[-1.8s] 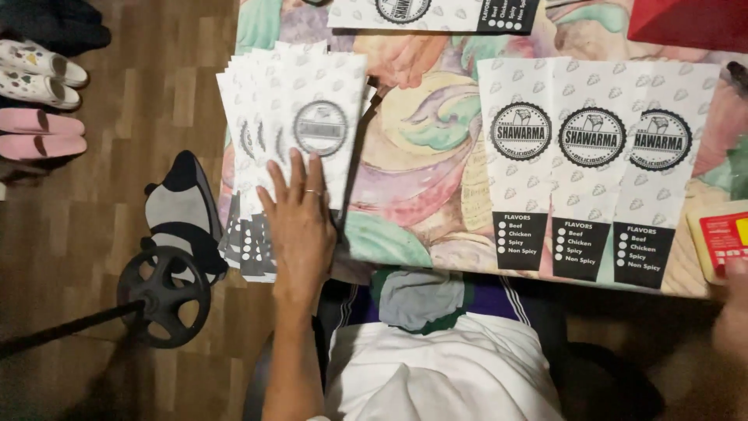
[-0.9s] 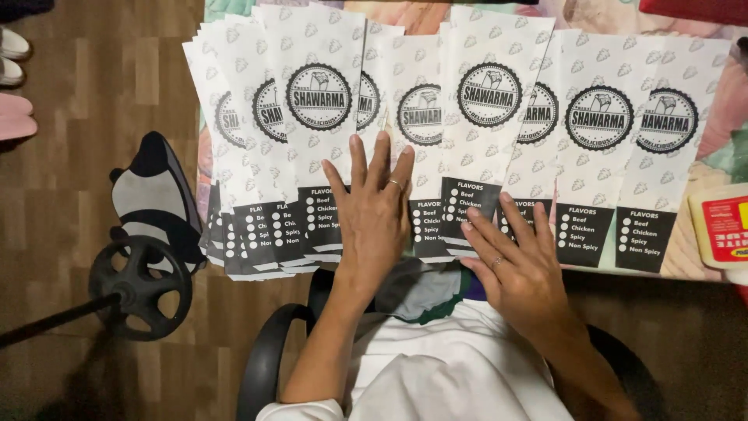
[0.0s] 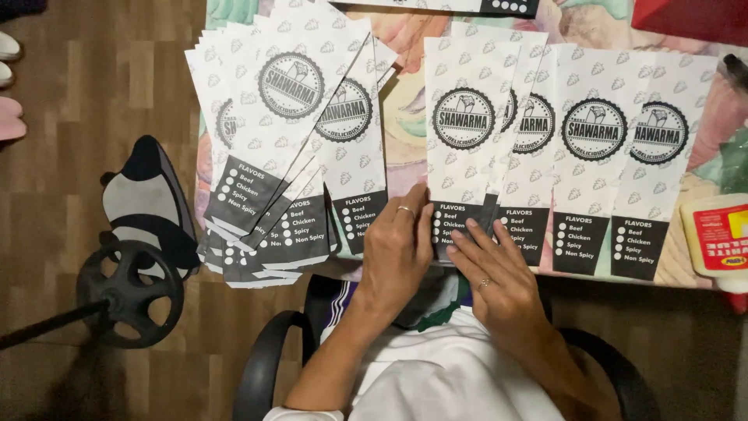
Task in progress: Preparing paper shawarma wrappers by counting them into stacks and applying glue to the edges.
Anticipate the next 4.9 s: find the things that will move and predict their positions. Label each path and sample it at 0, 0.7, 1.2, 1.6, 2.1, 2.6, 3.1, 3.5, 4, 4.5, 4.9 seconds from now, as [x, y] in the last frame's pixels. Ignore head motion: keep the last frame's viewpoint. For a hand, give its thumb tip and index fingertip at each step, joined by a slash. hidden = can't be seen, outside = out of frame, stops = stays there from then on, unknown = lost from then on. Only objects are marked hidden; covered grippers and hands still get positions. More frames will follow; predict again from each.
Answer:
shawarma paper wrapper: [505, 134] [482, 140] [500, 143] [492, 149] [481, 148] stops
shawarma paper wrapper: [463, 146] [424, 136] [456, 142] [443, 143] [425, 138] stops
shawarma paper wrapper: hidden hidden [390, 136] [383, 138] [374, 136] stops
left hand: [426, 207]/[424, 182] [390, 197]/[385, 174] [445, 229]/[444, 182] [447, 244]/[451, 208] [452, 264]/[458, 257] [459, 261]/[456, 255] [453, 258]/[451, 257] [450, 252]/[458, 248] [437, 252]/[459, 244] [442, 260]/[428, 234] [418, 266]/[418, 246]
right hand: [476, 262]/[448, 251] [471, 259]/[461, 246] [472, 261]/[454, 247] [463, 271]/[465, 253] [472, 269]/[475, 262] [476, 257]/[473, 262] [477, 259]/[477, 265] [473, 256]/[477, 259] [480, 255]/[474, 248] [468, 260]/[460, 252] [432, 270]/[434, 255]

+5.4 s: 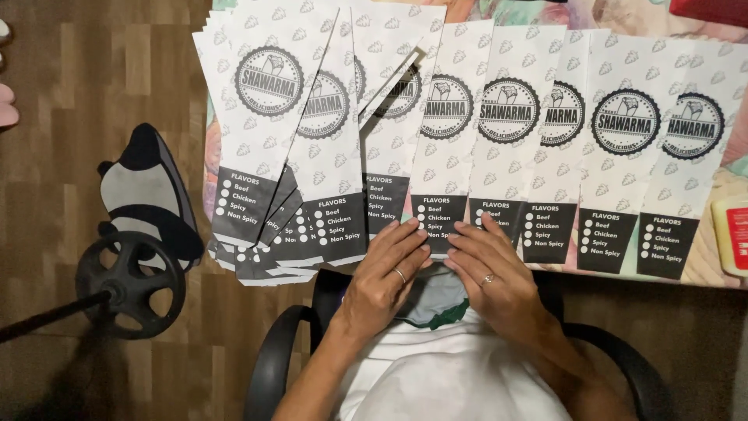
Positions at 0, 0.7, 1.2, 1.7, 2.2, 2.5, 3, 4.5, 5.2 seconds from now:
white glue bottle: [733, 237] [733, 237] [733, 237] [733, 237] hidden hidden hidden outside outside
left hand: [432, 260]/[432, 249] [426, 245]/[432, 238] [390, 257]/[405, 227] [417, 257]/[412, 224] [387, 264]/[386, 245] [371, 261]/[375, 243] [374, 247]/[372, 240] [672, 280]/[671, 269] [644, 272]/[652, 248]
right hand: [440, 256]/[446, 252] [454, 245]/[453, 245] [474, 282]/[469, 268] [454, 265]/[454, 252] [422, 259]/[430, 242] [383, 260]/[388, 251] [389, 251]/[395, 249] [731, 265]/outside [729, 305]/outside

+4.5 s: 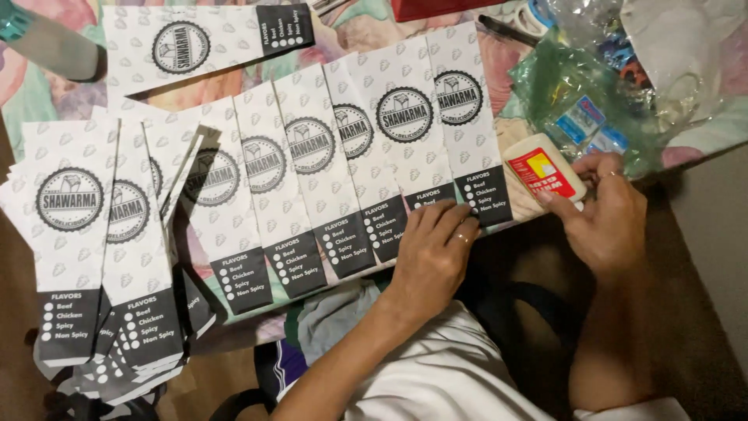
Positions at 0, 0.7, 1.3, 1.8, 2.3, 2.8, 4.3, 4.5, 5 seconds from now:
white glue bottle: [545, 177] [571, 212] [570, 213] [590, 214] [592, 215] [610, 215] [495, 234] stops
left hand: [477, 229]/[474, 220] [484, 226]/[479, 205] [481, 229]/[478, 206] [487, 218]/[478, 206] [459, 227]/[478, 198] [452, 225]/[477, 196] [424, 235]/[430, 220] [416, 244]/[428, 214] [417, 236]/[427, 216]
right hand: [543, 192]/[576, 173] [539, 228]/[573, 212] [543, 218]/[579, 228] [560, 226]/[602, 232] [570, 224]/[614, 235] [568, 223]/[600, 239] [381, 207]/[356, 193] [484, 251]/[523, 235] [487, 248]/[531, 206]

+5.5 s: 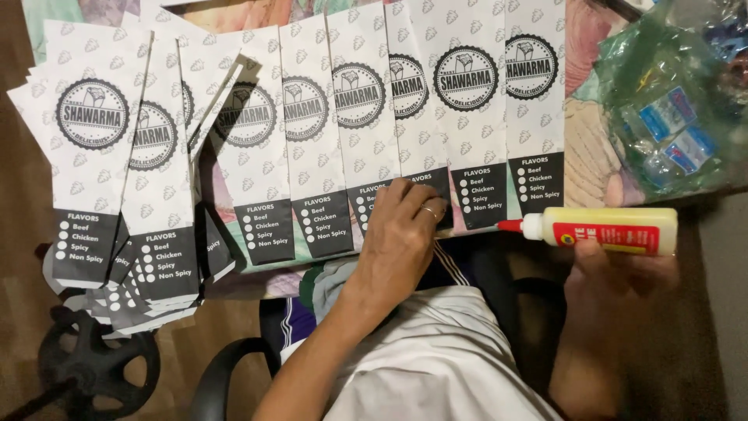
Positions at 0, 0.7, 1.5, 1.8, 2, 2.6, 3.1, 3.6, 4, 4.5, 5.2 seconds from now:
white glue bottle: [601, 230] [495, 232] [507, 226] [517, 228] [503, 227] [476, 232] [457, 231] [463, 232] [491, 226] [441, 227] [415, 228]
left hand: [426, 208]/[441, 205] [427, 245]/[431, 221] [408, 232]/[433, 208] [409, 231]/[431, 207] [410, 233]/[430, 207] [378, 237]/[378, 217] [379, 252]/[377, 225] [365, 233]/[375, 217] [356, 239]/[374, 215] [320, 246]/[315, 231] [324, 257]/[313, 235]
right hand: [584, 236]/[592, 246] [469, 251]/[511, 226] [489, 232]/[529, 218] [499, 230]/[545, 198] [487, 235]/[523, 222] [453, 243]/[491, 226] [437, 254]/[477, 230] [444, 241]/[483, 223] [472, 232]/[500, 229] [424, 236]/[461, 223] [402, 240]/[421, 227]

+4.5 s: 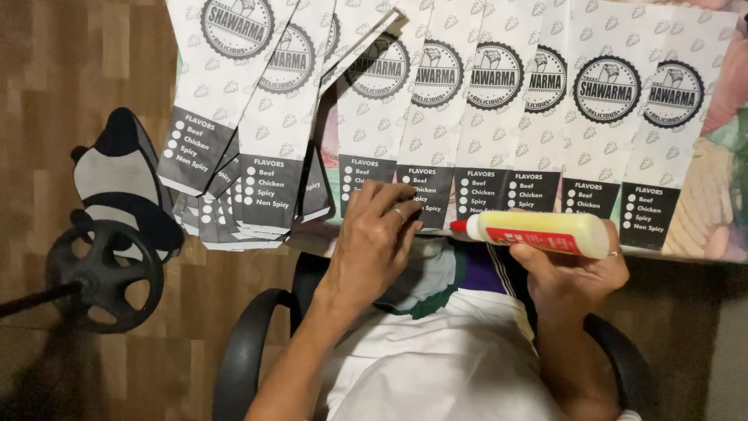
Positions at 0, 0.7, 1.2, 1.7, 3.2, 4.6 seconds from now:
white glue bottle: [538, 233] [510, 227] [494, 231] [517, 228] [429, 202] [465, 212]
left hand: [418, 218]/[419, 202] [417, 230]/[415, 205] [397, 222]/[419, 198] [392, 227]/[419, 200] [346, 232]/[355, 200] [342, 224]/[354, 197]
right hand: [519, 237]/[560, 234] [493, 235]/[517, 227] [474, 239]/[503, 228] [500, 231]/[524, 223] [421, 220]/[453, 191] [447, 221]/[486, 211]

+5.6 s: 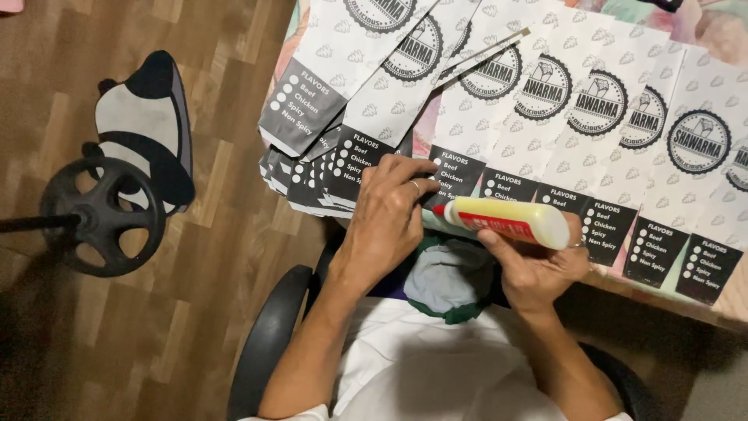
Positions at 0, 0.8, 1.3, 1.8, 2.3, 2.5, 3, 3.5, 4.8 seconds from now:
white glue bottle: [506, 220] [729, 253] outside outside stops
left hand: [413, 203]/[437, 193] [414, 220]/[440, 187] [639, 244]/[676, 235] [721, 289]/[736, 279] [704, 293]/[698, 288] [706, 290]/[694, 285] [671, 282]/[677, 277] [682, 288]/[679, 266] [669, 286]/[675, 275]
right hand: [488, 233]/[531, 217] [742, 267]/[730, 275] outside [721, 299]/[746, 290] [723, 301]/[728, 300] [719, 294]/[721, 293] [716, 277]/outside [730, 279]/[747, 284] [712, 274]/outside

